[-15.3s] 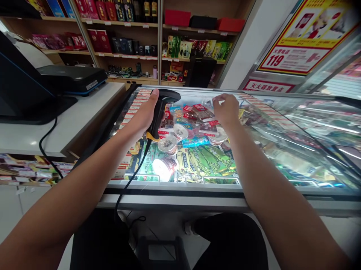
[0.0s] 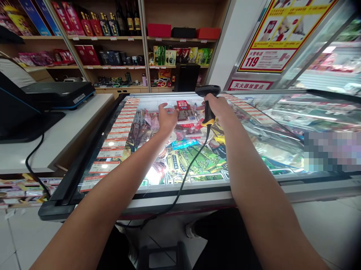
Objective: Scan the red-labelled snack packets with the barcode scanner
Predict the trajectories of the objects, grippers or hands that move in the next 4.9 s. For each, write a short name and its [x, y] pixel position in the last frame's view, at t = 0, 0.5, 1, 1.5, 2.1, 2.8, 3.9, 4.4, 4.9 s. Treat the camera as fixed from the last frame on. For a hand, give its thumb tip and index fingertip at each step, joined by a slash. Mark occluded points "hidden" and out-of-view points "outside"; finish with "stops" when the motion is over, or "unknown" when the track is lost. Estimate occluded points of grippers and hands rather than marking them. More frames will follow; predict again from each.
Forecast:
black and yellow barcode scanner: [209, 102] [208, 97] [159, 127] [158, 132] [175, 111] [181, 117] [164, 130] stops
red-labelled clear snack packet: [184, 113] [173, 106] [148, 112] [128, 116] [118, 126] [115, 131] hidden hidden hidden
red-labelled clear snack packet: hidden hidden hidden hidden hidden [158, 126] [125, 117] [122, 118] [120, 122]
left hand: [176, 109]/[168, 103] [162, 102]/[161, 101] unknown
right hand: [205, 97]/[206, 101] [201, 94]/[204, 98] [150, 126]/[156, 129] [150, 132]/[157, 135] [168, 114]/[172, 115] [174, 117]/[178, 120] [154, 125]/[160, 128] stops

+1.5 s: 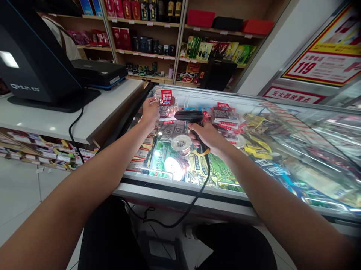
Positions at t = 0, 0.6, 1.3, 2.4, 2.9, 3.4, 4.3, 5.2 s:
black and yellow barcode scanner: [195, 127] [222, 108] [222, 116] [206, 127] [207, 125] [207, 125] [207, 125] [219, 126]
red-labelled clear snack packet: [166, 105] [151, 113] [149, 118] hidden hidden hidden hidden hidden
red-labelled clear snack packet: hidden hidden [202, 122] [171, 105] [160, 106] [156, 110] [150, 116] [143, 119]
left hand: [158, 99]/[157, 100] [151, 108]/[146, 99] [198, 124]/[198, 122] [168, 104]/[167, 99] [158, 102]/[152, 92] unknown
right hand: [186, 126]/[192, 131] [212, 110]/[215, 113] [214, 115]/[218, 119] [197, 119]/[200, 124] [197, 119]/[201, 124] [198, 119]/[202, 122] [196, 120]/[201, 125] [206, 120]/[209, 123]

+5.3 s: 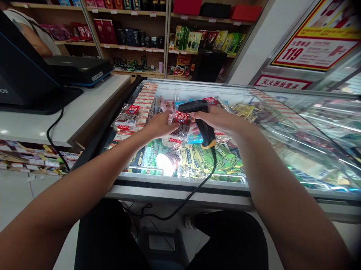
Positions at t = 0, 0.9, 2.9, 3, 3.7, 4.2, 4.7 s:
black and yellow barcode scanner: [201, 120] [198, 118] [203, 113] [202, 113] [202, 116] [204, 127] [205, 129]
red-labelled clear snack packet: [181, 125] [154, 97] [125, 116] stops
red-labelled clear snack packet: hidden [181, 116] [181, 116] [179, 119] [186, 123] [179, 125] [179, 125]
left hand: [180, 124]/[174, 116] [153, 87]/[153, 89] [163, 117]/[151, 104] [179, 126]/[170, 113] [181, 142]/[179, 135] [173, 131]/[175, 123] [173, 133]/[175, 121]
right hand: [190, 116]/[193, 117] [186, 112]/[191, 118] [194, 106]/[197, 115] [193, 108]/[198, 115] [192, 112]/[197, 120] [189, 121]/[196, 129] [190, 124]/[194, 131]

